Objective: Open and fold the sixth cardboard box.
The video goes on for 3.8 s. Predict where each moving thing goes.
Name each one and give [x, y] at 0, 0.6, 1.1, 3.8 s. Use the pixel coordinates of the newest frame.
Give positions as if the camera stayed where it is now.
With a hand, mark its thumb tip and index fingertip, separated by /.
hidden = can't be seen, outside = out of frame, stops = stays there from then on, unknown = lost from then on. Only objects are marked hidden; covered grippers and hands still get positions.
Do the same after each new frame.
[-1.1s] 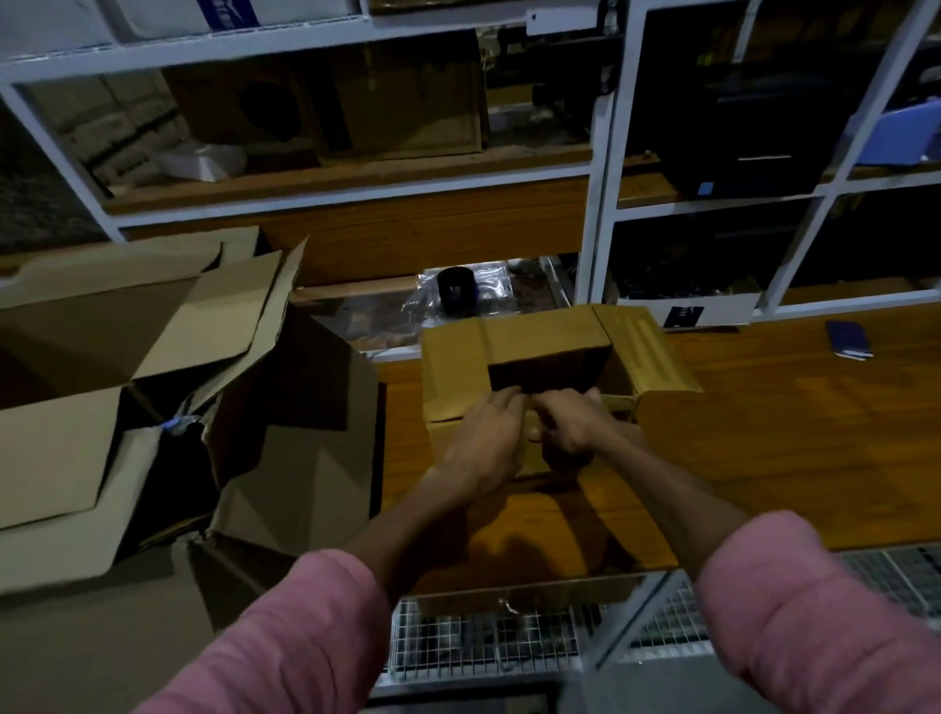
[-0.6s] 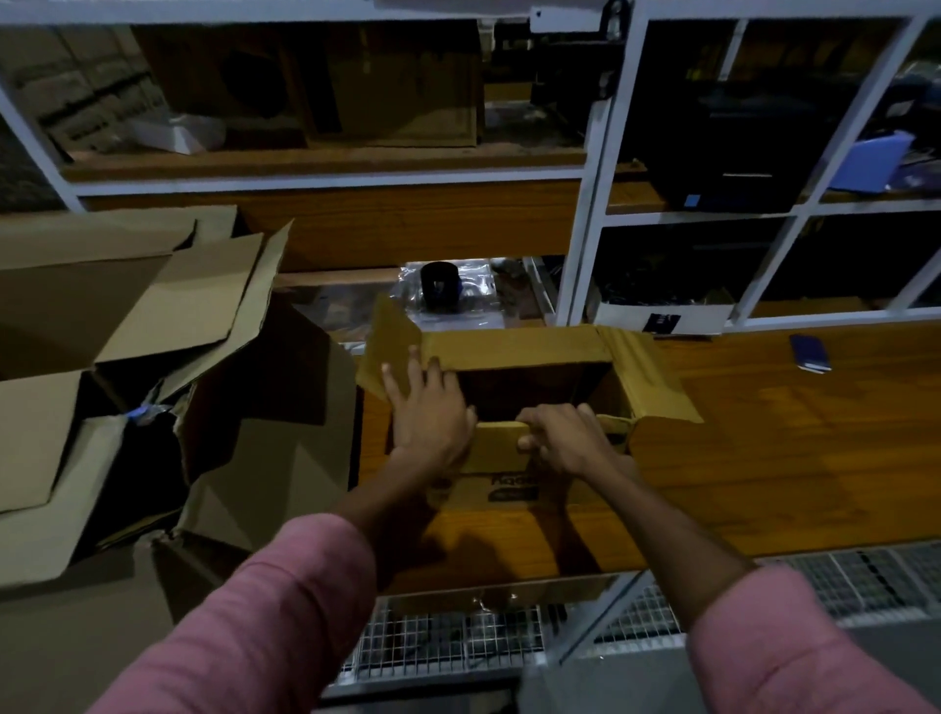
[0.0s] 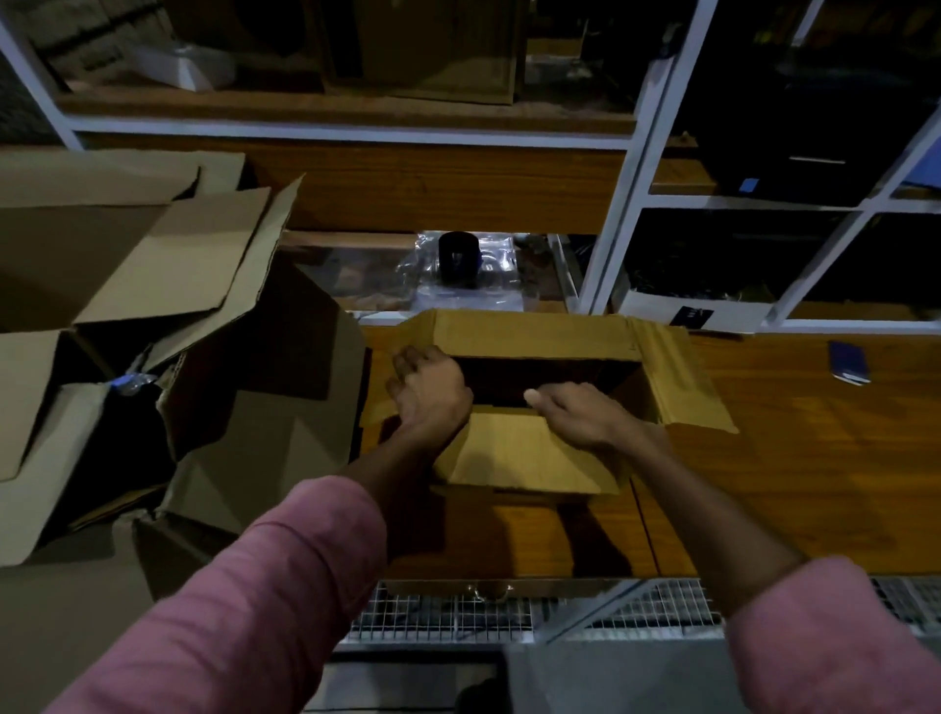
small yellow-brown cardboard box: [537, 397] [537, 395] [540, 380] outside
left hand: [455, 389]/[428, 362] [448, 372]/[431, 338] [448, 370]/[435, 349] outside
right hand: [526, 392]/[536, 417] [517, 327]/[521, 308] [539, 356]/[541, 321] outside

